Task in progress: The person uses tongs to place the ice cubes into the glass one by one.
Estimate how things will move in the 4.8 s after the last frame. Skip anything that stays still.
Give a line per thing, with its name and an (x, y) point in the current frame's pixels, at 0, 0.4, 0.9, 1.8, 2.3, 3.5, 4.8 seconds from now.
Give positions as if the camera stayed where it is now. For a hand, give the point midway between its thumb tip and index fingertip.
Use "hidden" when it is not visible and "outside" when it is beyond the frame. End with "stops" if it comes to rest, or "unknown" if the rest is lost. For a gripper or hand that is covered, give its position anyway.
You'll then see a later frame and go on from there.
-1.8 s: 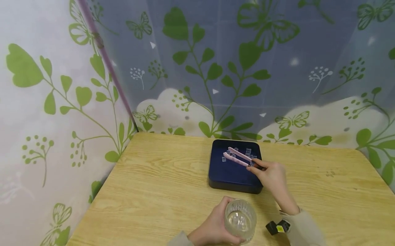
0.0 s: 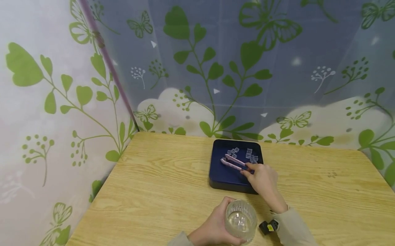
pink tongs: (236, 163) (233, 164) (235, 165) (241, 167) (252, 182) (267, 219) (262, 184)
clear ice cube: (224, 159) (222, 158) (223, 159) (228, 162) (235, 176) (244, 209) hidden
right hand: (240, 166) (238, 167) (240, 166) (250, 171) (263, 188) (279, 224) (274, 191)

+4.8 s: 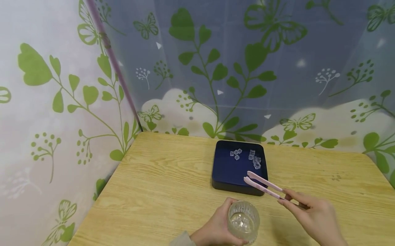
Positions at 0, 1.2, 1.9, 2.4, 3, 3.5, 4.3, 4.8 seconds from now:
pink tongs: (265, 186) (248, 159) (247, 159) (249, 159) (254, 165) (264, 187) (269, 221) (268, 221)
clear ice cube: (237, 157) (237, 156) (236, 156) (237, 155) (239, 159) (246, 179) (247, 211) (246, 210)
right hand: (277, 192) (254, 160) (253, 160) (257, 160) (263, 169) (277, 192) (283, 227) (283, 226)

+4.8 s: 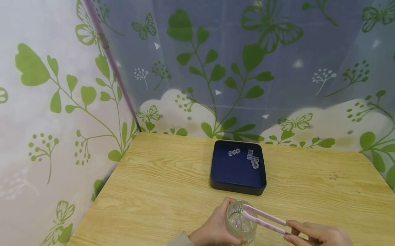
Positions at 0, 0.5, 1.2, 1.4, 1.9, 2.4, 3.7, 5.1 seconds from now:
pink tongs: (266, 220) (265, 216) (260, 189) (262, 180) (255, 163) (247, 154) (243, 156) (244, 157)
right hand: (281, 225) (280, 220) (273, 195) (273, 185) (263, 168) (253, 157) (248, 156) (250, 158)

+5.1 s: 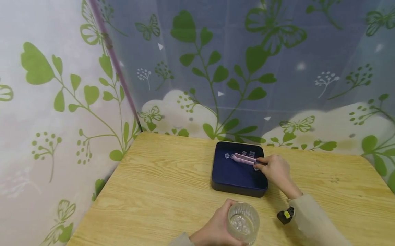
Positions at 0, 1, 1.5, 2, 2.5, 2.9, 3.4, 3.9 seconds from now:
pink tongs: (246, 159) (246, 158) (249, 159) (256, 162) (266, 171) (269, 188) (271, 208) (272, 210)
clear ice cube: (233, 156) (234, 155) (237, 155) (241, 157) (247, 165) (246, 180) (247, 199) hidden
right hand: (252, 160) (252, 160) (257, 161) (265, 165) (277, 177) (283, 193) (286, 213) (288, 215)

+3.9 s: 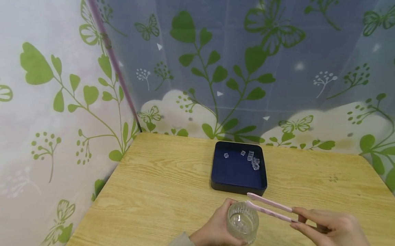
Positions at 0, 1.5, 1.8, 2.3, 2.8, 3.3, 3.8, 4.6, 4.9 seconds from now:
pink tongs: (272, 208) (260, 165) (258, 162) (260, 168) (260, 168) (258, 167) (256, 166) (255, 167) (252, 170)
right hand: (287, 214) (267, 171) (264, 168) (264, 174) (262, 174) (260, 175) (258, 173) (257, 176) (255, 177)

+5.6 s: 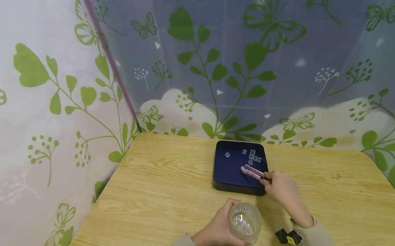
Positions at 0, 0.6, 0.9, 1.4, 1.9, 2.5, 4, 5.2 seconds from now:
pink tongs: (254, 173) (259, 170) (261, 174) (260, 193) (260, 209) (260, 202) (258, 166) (255, 168)
clear ice cube: (244, 168) (246, 165) (245, 168) (241, 189) (240, 207) hidden hidden hidden
right hand: (258, 175) (267, 173) (271, 177) (274, 193) (272, 206) (271, 199) (263, 170) (260, 172)

